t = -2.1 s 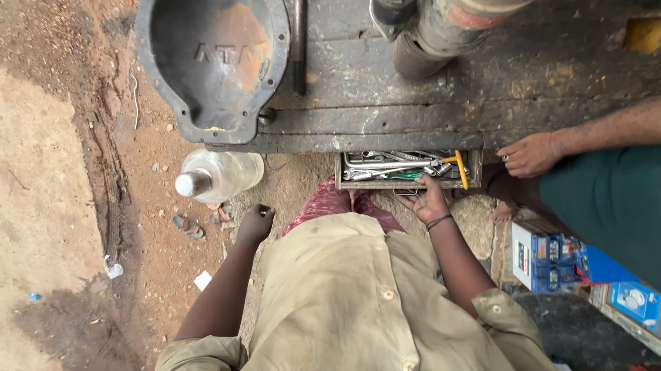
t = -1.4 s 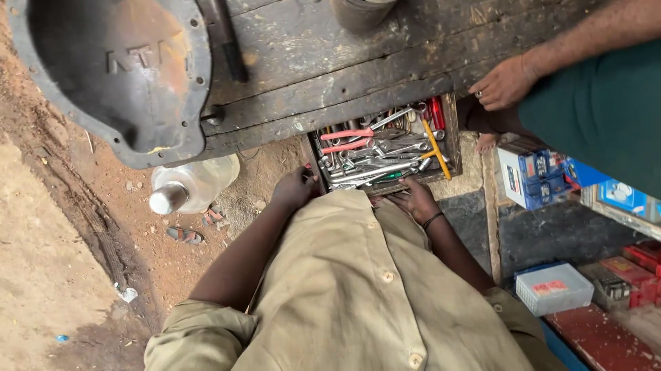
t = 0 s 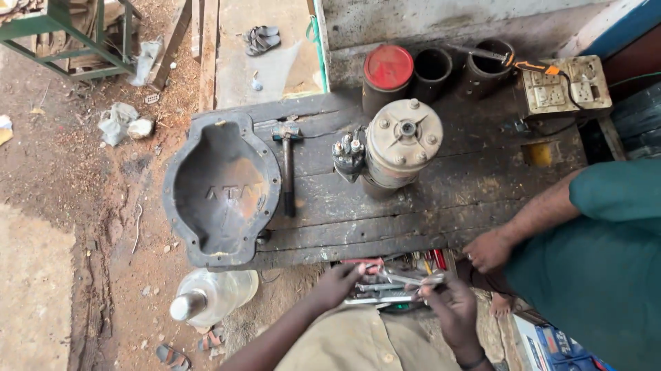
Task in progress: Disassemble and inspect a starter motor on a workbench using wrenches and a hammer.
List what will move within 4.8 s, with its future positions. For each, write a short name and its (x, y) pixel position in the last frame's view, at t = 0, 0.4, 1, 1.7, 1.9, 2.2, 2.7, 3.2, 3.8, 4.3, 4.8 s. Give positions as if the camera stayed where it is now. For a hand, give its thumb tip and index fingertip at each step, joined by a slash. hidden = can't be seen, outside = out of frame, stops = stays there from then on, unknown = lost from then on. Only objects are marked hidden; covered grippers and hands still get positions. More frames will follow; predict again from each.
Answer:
starter motor with solenoid: (398, 146) (398, 146) (404, 145) (419, 145) (421, 148) (418, 139) (425, 153) (427, 155) (422, 132) (417, 132) (413, 133)
silver ring wrench: (403, 278) (435, 268) (410, 218) (376, 213) (351, 180) (356, 188) (370, 179) (386, 203) (431, 199) (448, 211) (472, 205)
left hand: (364, 272)/(363, 275) (385, 208)/(392, 214) (404, 139)/(404, 112) (407, 152)/(423, 116) (406, 156)/(422, 119) (401, 148)/(415, 115) (383, 172)/(393, 85) (386, 169)/(394, 95) (392, 167)/(379, 94) (393, 170)/(364, 95) (373, 164)/(373, 95)
right hand: (425, 290)/(424, 284) (457, 312)/(448, 288) (408, 258)/(385, 249) (332, 249)/(354, 229) (287, 205)/(344, 195) (266, 229)/(313, 229) (303, 208)/(331, 245) (321, 244)/(346, 270) (431, 275)/(450, 290) (519, 271)/(456, 289) (604, 264)/(508, 277)

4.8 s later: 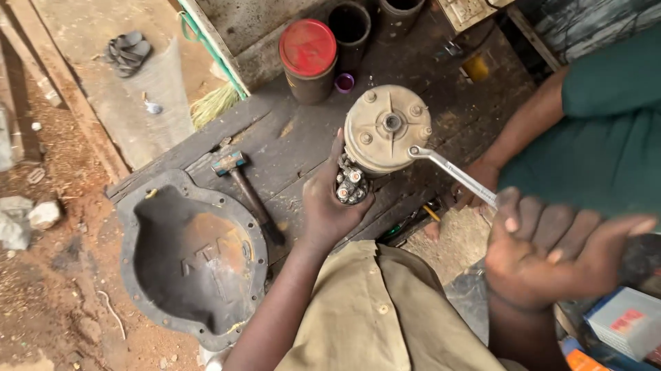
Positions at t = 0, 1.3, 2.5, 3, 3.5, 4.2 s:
starter motor with solenoid: (383, 134) (390, 161) (387, 149) (363, 220) (374, 186) (378, 187)
silver ring wrench: (494, 201) (532, 175) (474, 201) (574, 240) (505, 218) (492, 264)
left hand: (370, 193)/(339, 128) (367, 205)/(353, 146) (361, 197)/(346, 133) (325, 218)/(336, 180) (339, 207)/(336, 174) (343, 209)/(337, 163)
right hand: (649, 227)/(566, 263) outside/(606, 232) (584, 250)/(514, 280) outside/(657, 231) (636, 216)/(586, 264) (624, 335)/(549, 332)

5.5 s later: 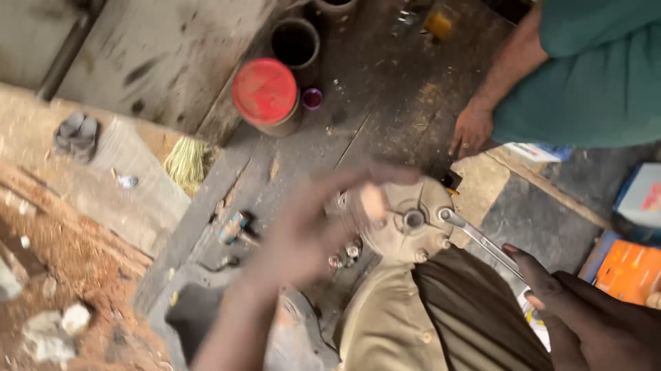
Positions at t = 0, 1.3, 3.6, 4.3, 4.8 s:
starter motor with solenoid: (401, 222) (332, 258) (375, 258) (377, 212) (378, 165)
silver ring wrench: (511, 266) (447, 352) (488, 247) (388, 91) (291, 101)
left hand: (409, 217)/(416, 171) (392, 294)/(408, 277) (419, 261)/(432, 266) (413, 197)/(419, 170) (369, 125)/(360, 105)
right hand: (533, 306)/(521, 261) (493, 367)/(489, 359) (527, 228)/(524, 222) outside (128, 131)/(198, 122)

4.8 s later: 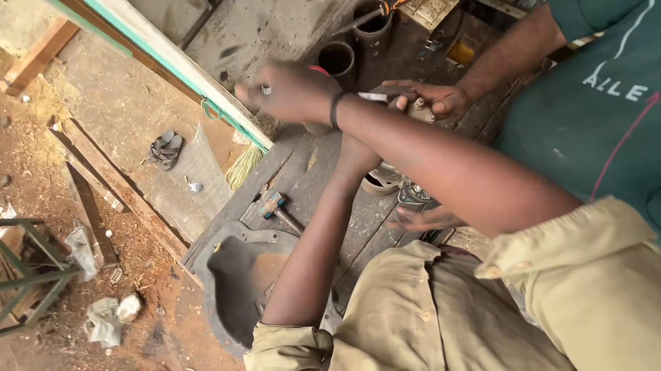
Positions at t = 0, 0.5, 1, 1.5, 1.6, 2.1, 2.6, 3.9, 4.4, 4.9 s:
starter motor with solenoid: (408, 149) (403, 127) (394, 128) (393, 135) (397, 135) (395, 142) (400, 145) (398, 144) (396, 144) (401, 149)
silver ring wrench: (346, 95) (332, 125) (335, 161) (400, 175) (417, 164) (459, 92) (468, 89) (328, 168) (430, 161) (462, 145)
left hand: (402, 112)/(396, 103) (384, 109)/(384, 100) (391, 129)/(372, 109) (393, 136)/(369, 114) (393, 136)/(370, 113) (384, 140)/(371, 119) (380, 117)/(374, 103) (362, 131)/(378, 112) (360, 133)/(371, 115) (378, 114)/(377, 120)
right hand: (239, 97)/(279, 106) (245, 183)/(278, 175) (283, 241)/(300, 222) (401, 276)/(424, 242) (444, 239)/(448, 224) (557, 12)/(525, 75) (579, 7)/(527, 65) (265, 247)/(296, 226) (456, 216)/(447, 222) (573, 110)/(524, 151)

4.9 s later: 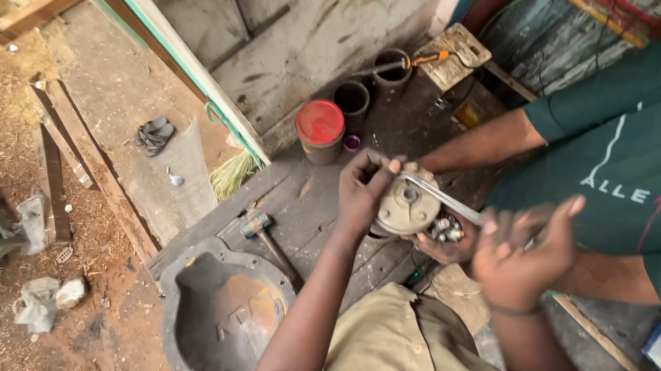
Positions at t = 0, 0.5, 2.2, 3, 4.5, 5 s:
starter motor with solenoid: (409, 204) (406, 208) (404, 193) (409, 187) (396, 209) (407, 192)
silver ring wrench: (470, 214) (363, 125) hidden (478, 176) hidden (479, 206)
left hand: (394, 166)/(391, 171) (399, 182)/(404, 168) (401, 163)/(402, 156) (398, 153)/(399, 153) (394, 176)/(396, 163) (397, 160)/(399, 157)
right hand: (578, 207)/(529, 235) (319, 52)/(319, 74) (263, 92)/(262, 89) (604, 149)/(565, 166) (247, 173)/(262, 170) (571, 223)/(546, 238)

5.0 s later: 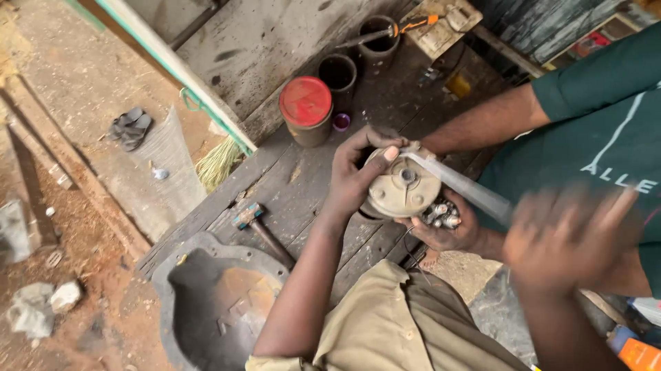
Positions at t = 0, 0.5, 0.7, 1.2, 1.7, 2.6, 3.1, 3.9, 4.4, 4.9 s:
starter motor with solenoid: (406, 187) (413, 172) (406, 180) (405, 180) (408, 193) (398, 170) (389, 177) (383, 167) (385, 161) (389, 159)
silver ring wrench: (483, 200) (332, 176) (400, 232) (401, 80) (373, 110) (531, 229) hidden hidden hidden (611, 270)
left hand: (394, 152)/(396, 148) (398, 161)/(406, 142) (392, 160)/(403, 142) (401, 156)/(386, 142) (395, 173)/(393, 155) (394, 141)/(382, 132) (383, 133)/(373, 137) (377, 121)/(366, 131) (384, 123)/(373, 118) (390, 122)/(367, 117)
right hand: (584, 218)/(556, 234) (246, 225)/(229, 209) (371, 343)/(356, 334) (403, 4)/(392, 12) (309, 66)/(300, 102) (396, 230)/(385, 219) (414, 174)/(387, 190) (400, 171)/(380, 182) (387, 194)/(377, 183) (491, 214)/(476, 208)

